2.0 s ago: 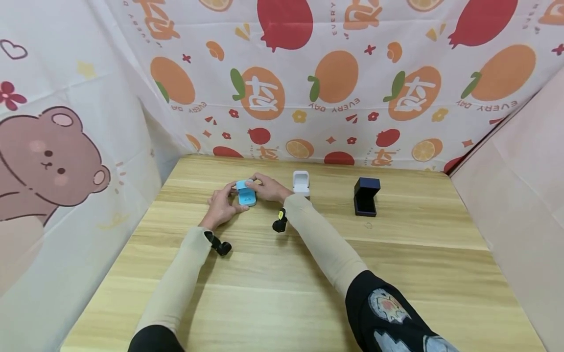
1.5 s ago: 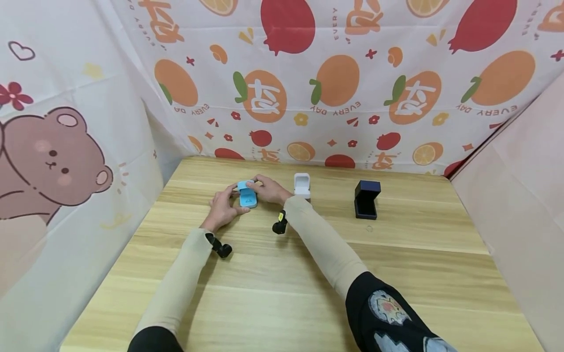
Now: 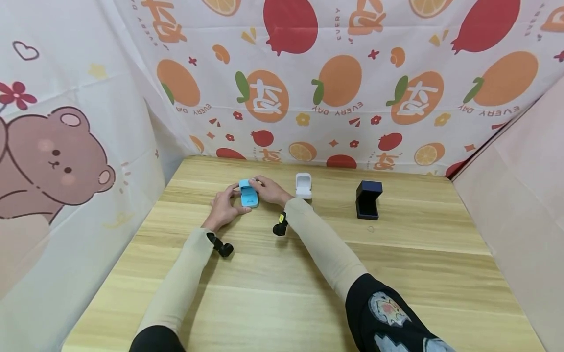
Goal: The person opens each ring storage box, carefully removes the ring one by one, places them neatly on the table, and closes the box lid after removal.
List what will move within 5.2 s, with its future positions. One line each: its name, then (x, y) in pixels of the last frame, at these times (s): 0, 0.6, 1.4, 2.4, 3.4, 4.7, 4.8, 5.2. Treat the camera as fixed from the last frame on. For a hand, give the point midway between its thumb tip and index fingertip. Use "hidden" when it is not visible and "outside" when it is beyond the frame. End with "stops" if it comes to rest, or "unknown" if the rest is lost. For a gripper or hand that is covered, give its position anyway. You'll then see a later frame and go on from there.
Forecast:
right hand: (234, 181) (236, 179) (240, 173) (234, 182) (236, 196) (236, 201) stops

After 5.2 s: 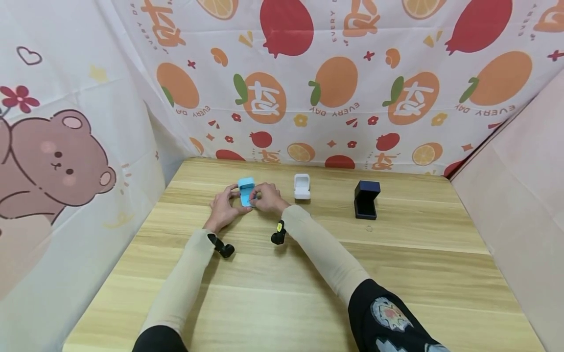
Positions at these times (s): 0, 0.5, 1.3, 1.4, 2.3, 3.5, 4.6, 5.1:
right hand: (235, 202) (235, 201) (235, 200) (235, 200) (234, 196) (240, 190) (244, 198) (242, 206)

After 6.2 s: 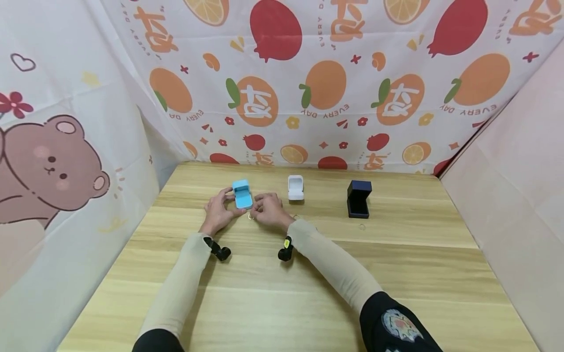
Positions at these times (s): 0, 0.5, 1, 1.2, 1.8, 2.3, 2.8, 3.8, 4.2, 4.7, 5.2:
left hand: (222, 198) (223, 198) (223, 199) (223, 198) (223, 198) (223, 199) (224, 199) (222, 196) (216, 189) (226, 171) (239, 165)
right hand: (236, 215) (235, 217) (234, 217) (235, 217) (234, 218) (234, 216) (235, 210) (238, 201) (241, 189) (256, 169) (273, 159)

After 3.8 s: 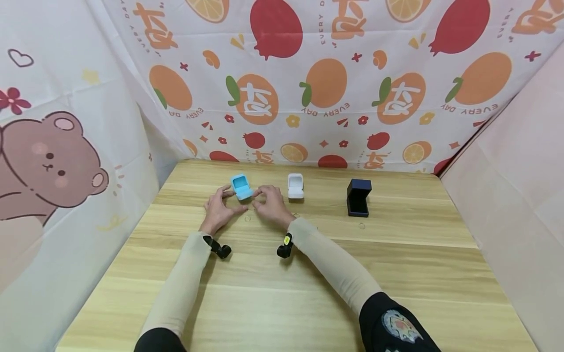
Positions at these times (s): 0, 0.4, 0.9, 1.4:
left hand: (222, 195) (216, 187) (225, 170) (239, 163)
right hand: (237, 200) (240, 187) (255, 167) (273, 157)

